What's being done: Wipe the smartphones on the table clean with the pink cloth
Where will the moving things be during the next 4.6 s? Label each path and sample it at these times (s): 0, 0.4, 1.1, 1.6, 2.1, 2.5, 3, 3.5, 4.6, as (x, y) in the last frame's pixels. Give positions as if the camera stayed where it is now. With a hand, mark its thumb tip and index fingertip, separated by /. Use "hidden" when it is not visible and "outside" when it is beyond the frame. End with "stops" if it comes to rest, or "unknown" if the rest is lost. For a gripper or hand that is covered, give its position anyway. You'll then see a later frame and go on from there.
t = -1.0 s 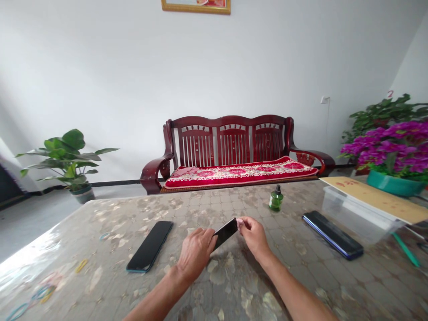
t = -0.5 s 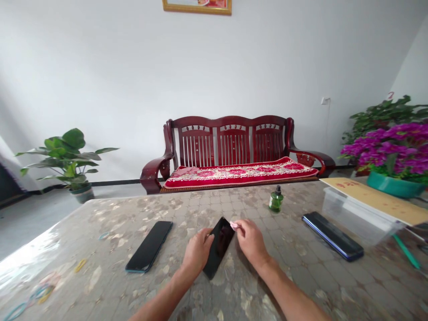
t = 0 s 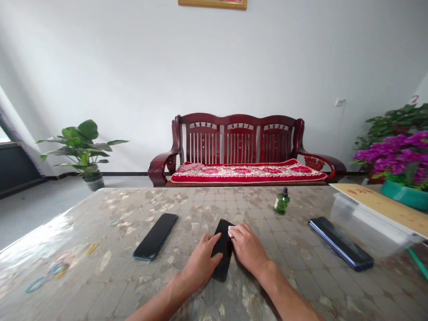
small pale pink cloth: (231, 231) (229, 234) (228, 235) (228, 237) (226, 241) (219, 231) (217, 229) (215, 229) (224, 229)
left hand: (217, 257)/(222, 236) (216, 290)/(224, 244) (225, 297)/(223, 252) (221, 293)/(225, 264) (221, 292)/(226, 271) (218, 293)/(225, 271) (220, 292)/(225, 276) stops
right hand: (234, 236)/(227, 235) (234, 237)/(226, 237) (234, 240)/(224, 237) (232, 240)/(223, 239) (230, 243)/(222, 246) (224, 234)/(218, 238) (222, 232)/(215, 235) (222, 231)/(215, 236) (230, 232)/(223, 234)

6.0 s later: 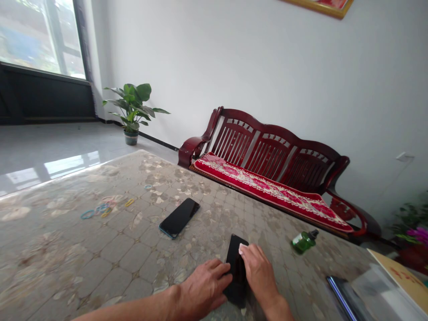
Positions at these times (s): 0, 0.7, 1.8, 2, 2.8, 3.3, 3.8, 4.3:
small pale pink cloth: (241, 249) (240, 250) (233, 248) (233, 240) (232, 256) (234, 256) (237, 256) (238, 255)
left hand: (227, 302)/(232, 287) (227, 301)/(231, 288) (227, 301)/(232, 289) (228, 302)/(232, 289) (227, 306)/(231, 296) (228, 304)/(230, 297) (228, 296)/(231, 291) (227, 295)/(236, 285)
right hand: (245, 251)/(239, 249) (244, 252)/(237, 251) (238, 250)/(231, 252) (238, 243)/(231, 247) (237, 259)/(229, 260) (241, 259)/(232, 261) (243, 257)/(235, 259) (244, 258)/(236, 260)

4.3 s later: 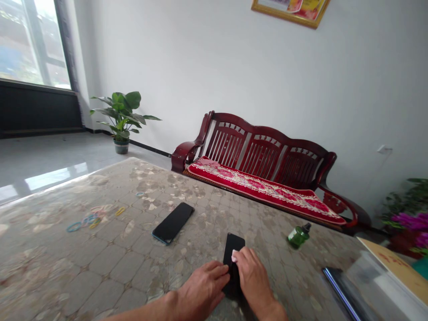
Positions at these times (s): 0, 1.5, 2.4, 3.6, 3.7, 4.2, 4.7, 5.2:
small pale pink cloth: (235, 255) (235, 249) (229, 241) (229, 256) (229, 261) (235, 258) (238, 250) (231, 242)
left hand: (225, 297)/(233, 285) (223, 297)/(232, 287) (224, 294)/(223, 299) stops
right hand: (241, 257)/(233, 260) (241, 251)/(233, 253) (235, 245)/(228, 249) (236, 259)/(227, 264) (236, 264)/(227, 268) (242, 261)/(233, 263) (243, 252)/(235, 254) (237, 245)/(230, 250)

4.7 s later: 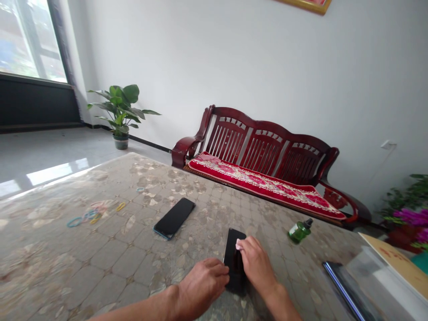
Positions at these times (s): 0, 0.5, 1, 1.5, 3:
black smartphone: (235, 260) (234, 261) (235, 259) (237, 258) (225, 240)
small pale pink cloth: (239, 244) (232, 237) (237, 242) (235, 259) (244, 250)
left hand: (227, 285)/(225, 293) (226, 285)/(224, 292) (227, 284)/(223, 292) (224, 288)/(224, 295) (217, 254)/(214, 234)
right hand: (245, 247)/(236, 249) (238, 240)/(231, 245) (242, 245)/(235, 249) (240, 262)/(232, 266) (251, 254)/(242, 254)

